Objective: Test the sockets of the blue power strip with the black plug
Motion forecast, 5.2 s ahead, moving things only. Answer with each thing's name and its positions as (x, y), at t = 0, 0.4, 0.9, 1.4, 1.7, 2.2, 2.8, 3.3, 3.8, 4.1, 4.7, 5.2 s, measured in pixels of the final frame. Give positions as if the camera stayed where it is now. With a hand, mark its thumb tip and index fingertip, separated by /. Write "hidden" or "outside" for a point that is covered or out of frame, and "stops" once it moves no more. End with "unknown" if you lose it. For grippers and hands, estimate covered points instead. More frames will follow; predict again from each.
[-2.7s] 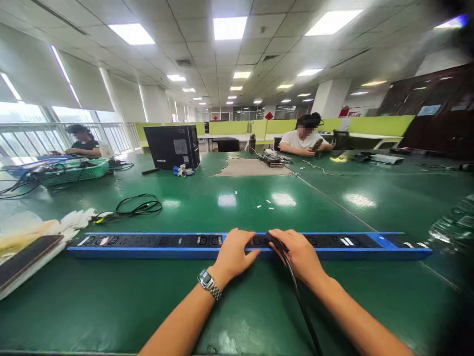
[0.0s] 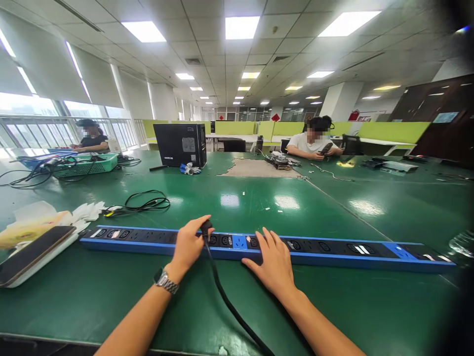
black plug with thick cord: (205, 226) (199, 236) (197, 238) (238, 235) (241, 243) (242, 243) (288, 241) (289, 241) (286, 240) (287, 242) (273, 237) (242, 241)
left hand: (213, 230)/(212, 219) (203, 240)/(206, 227) (194, 248)/(203, 226) (202, 257)/(200, 219) (202, 253)/(202, 227) (238, 245)/(252, 240) (285, 243)/(294, 235) (283, 245)/(293, 237) (282, 243)/(291, 236) (280, 243)/(290, 235) (220, 224)/(219, 211) (209, 228)/(211, 222)
right hand: (246, 255)/(255, 233) (220, 250)/(228, 229) (197, 246)/(195, 228) (237, 235)/(234, 226) (241, 244)/(233, 235) (285, 258)/(296, 238) (288, 258)/(296, 238) (288, 255)/(290, 237) (290, 256)/(290, 241) (289, 255)/(289, 242) (269, 242)/(267, 229) (240, 243)/(239, 236)

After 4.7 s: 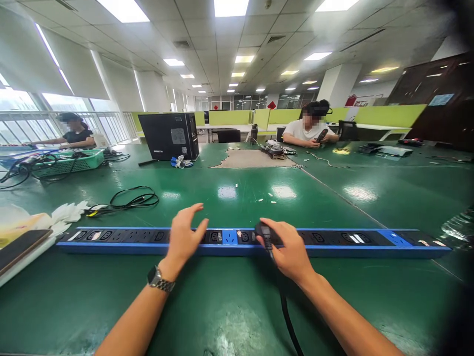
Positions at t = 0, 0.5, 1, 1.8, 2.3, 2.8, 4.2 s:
black plug with thick cord: (263, 231) (231, 236) (224, 228) (182, 234) (184, 237) (232, 230) (282, 238)
left hand: (207, 221)/(206, 206) (196, 225)/(198, 218) (218, 229)/(226, 218) (185, 237)/(189, 227) (189, 248)/(184, 214) (193, 252)/(188, 228) (275, 238)/(283, 230)
right hand: (259, 237)/(257, 223) (229, 239)/(228, 231) (231, 250)/(238, 225) (228, 247)/(236, 229) (198, 249)/(205, 225) (230, 231)/(227, 223) (296, 238)/(291, 229)

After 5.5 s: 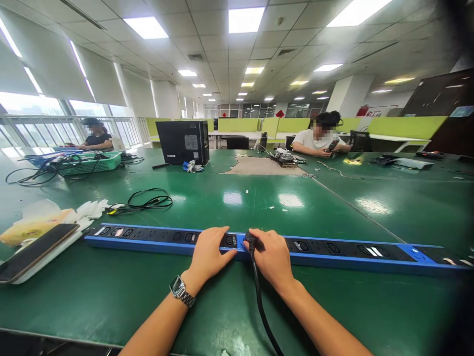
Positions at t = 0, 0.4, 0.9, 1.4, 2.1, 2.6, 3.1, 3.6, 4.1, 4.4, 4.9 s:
black plug with thick cord: (250, 239) (245, 242) (245, 234) (196, 237) (200, 239) (291, 235) (290, 244) (262, 226) (244, 240) (244, 241) (298, 236)
left hand: (233, 251)/(230, 230) (234, 252)/(234, 233) (250, 234)/(255, 228) (204, 239)/(205, 230) (200, 249)/(200, 214) (207, 252)/(202, 218) (249, 252)/(251, 231) (253, 230)/(260, 217) (240, 244)/(249, 235) (238, 247)/(241, 216) (244, 255)/(246, 219)
right hand: (247, 240)/(248, 232) (241, 243)/(242, 233) (253, 250)/(254, 228) (249, 247)/(252, 226) (203, 246)/(201, 227) (289, 237)/(287, 227) (284, 257)/(301, 228) (285, 257)/(297, 236) (272, 256)/(282, 234) (244, 250)/(241, 232) (291, 238)/(289, 226)

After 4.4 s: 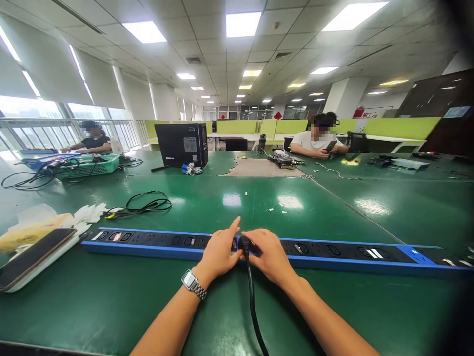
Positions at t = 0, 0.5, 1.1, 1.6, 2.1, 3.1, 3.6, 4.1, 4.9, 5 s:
black plug with thick cord: (244, 243) (299, 238) (294, 248) (299, 229) (198, 238) (241, 231) (246, 244) (197, 236) (201, 243) (202, 242)
left hand: (239, 250)/(242, 218) (244, 258)/(247, 222) (291, 264)/(294, 240) (289, 233)/(295, 221) (195, 242)/(202, 233) (203, 254)/(201, 222) (232, 254)/(233, 231) (201, 237)/(203, 226) (200, 245)/(206, 234) (199, 247)/(207, 230)
right hand: (244, 253)/(241, 235) (292, 241)/(290, 228) (290, 257)/(290, 233) (287, 260)/(289, 240) (285, 260)/(287, 240) (233, 233)/(235, 224) (240, 255)/(249, 226) (240, 261)/(251, 233) (200, 254)/(205, 228) (199, 254)/(201, 225)

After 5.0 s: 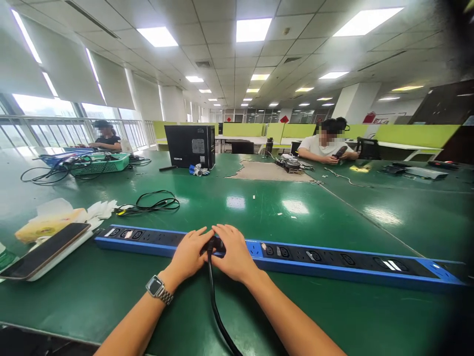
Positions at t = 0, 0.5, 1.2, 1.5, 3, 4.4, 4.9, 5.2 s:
black plug with thick cord: (212, 244) (275, 225) (305, 251) (308, 252) (253, 249) (213, 244) (252, 246) (250, 247)
left hand: (208, 250)/(217, 232) (213, 256)/(211, 220) (218, 254)/(218, 224) (274, 257)/(277, 238) (258, 256)/(264, 240) (210, 249)/(216, 232) (255, 250)/(256, 241) (256, 252)/(257, 243)
right hand: (209, 256)/(211, 227) (271, 228)/(272, 217) (303, 253)/(300, 242) (305, 254)/(300, 243) (299, 267)/(310, 245) (218, 253)/(221, 230) (277, 241)/(271, 235) (276, 251)/(268, 239)

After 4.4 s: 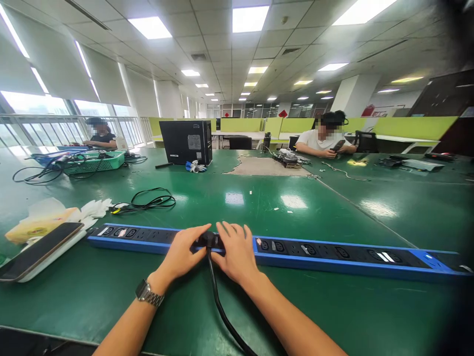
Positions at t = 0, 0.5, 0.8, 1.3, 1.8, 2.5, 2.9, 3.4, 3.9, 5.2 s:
black plug with thick cord: (209, 239) (248, 241) (246, 242) (251, 240) (207, 240) (250, 231) (307, 248) (308, 249) (251, 242) (301, 246)
left hand: (205, 245)/(211, 227) (250, 245)/(252, 236) (251, 247)/(252, 238) (199, 254)/(196, 227) (197, 253)/(196, 226) (252, 238)/(255, 224) (301, 249)/(308, 240) (277, 247)/(274, 229) (226, 241)/(229, 230) (296, 249)/(294, 241)
right hand: (214, 248)/(217, 225) (272, 236)/(267, 230) (271, 246)/(264, 233) (253, 243)/(246, 232) (208, 240)/(205, 235) (299, 269)/(308, 242) (301, 263)/(307, 241) (301, 252)/(297, 239) (247, 246)/(246, 235) (302, 257)/(290, 232)

